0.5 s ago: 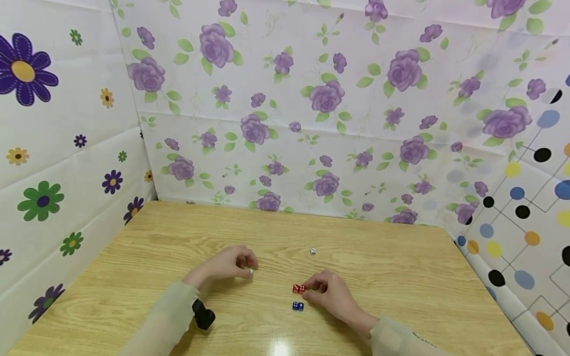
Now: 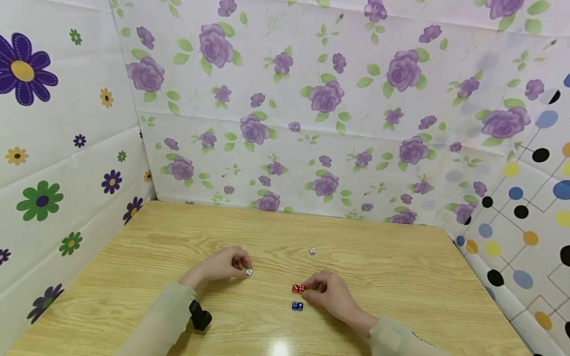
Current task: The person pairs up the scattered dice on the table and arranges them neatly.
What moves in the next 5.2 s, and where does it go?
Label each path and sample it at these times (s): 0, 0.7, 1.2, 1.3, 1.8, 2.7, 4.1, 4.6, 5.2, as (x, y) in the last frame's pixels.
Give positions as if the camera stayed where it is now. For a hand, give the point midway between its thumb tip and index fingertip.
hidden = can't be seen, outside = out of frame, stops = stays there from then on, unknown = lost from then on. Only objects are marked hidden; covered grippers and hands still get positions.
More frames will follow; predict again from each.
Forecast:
white die: (249, 272) (250, 271) (259, 270) (262, 270) (271, 269) (289, 268) (296, 271) stops
left hand: (247, 269) (248, 270) (258, 269) (259, 268) (269, 267) (286, 267) (291, 270) stops

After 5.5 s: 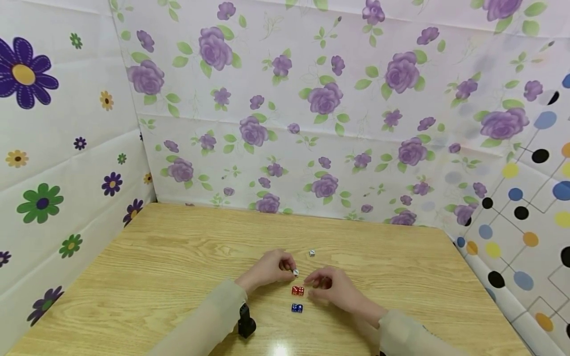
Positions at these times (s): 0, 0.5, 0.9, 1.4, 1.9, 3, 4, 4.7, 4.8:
white die: (312, 253) (312, 253) (312, 253) (312, 252) (312, 252) (306, 269) (302, 273) stops
right hand: (303, 284) (312, 249) (309, 244) (309, 249) (309, 251) (303, 268) (299, 272) stops

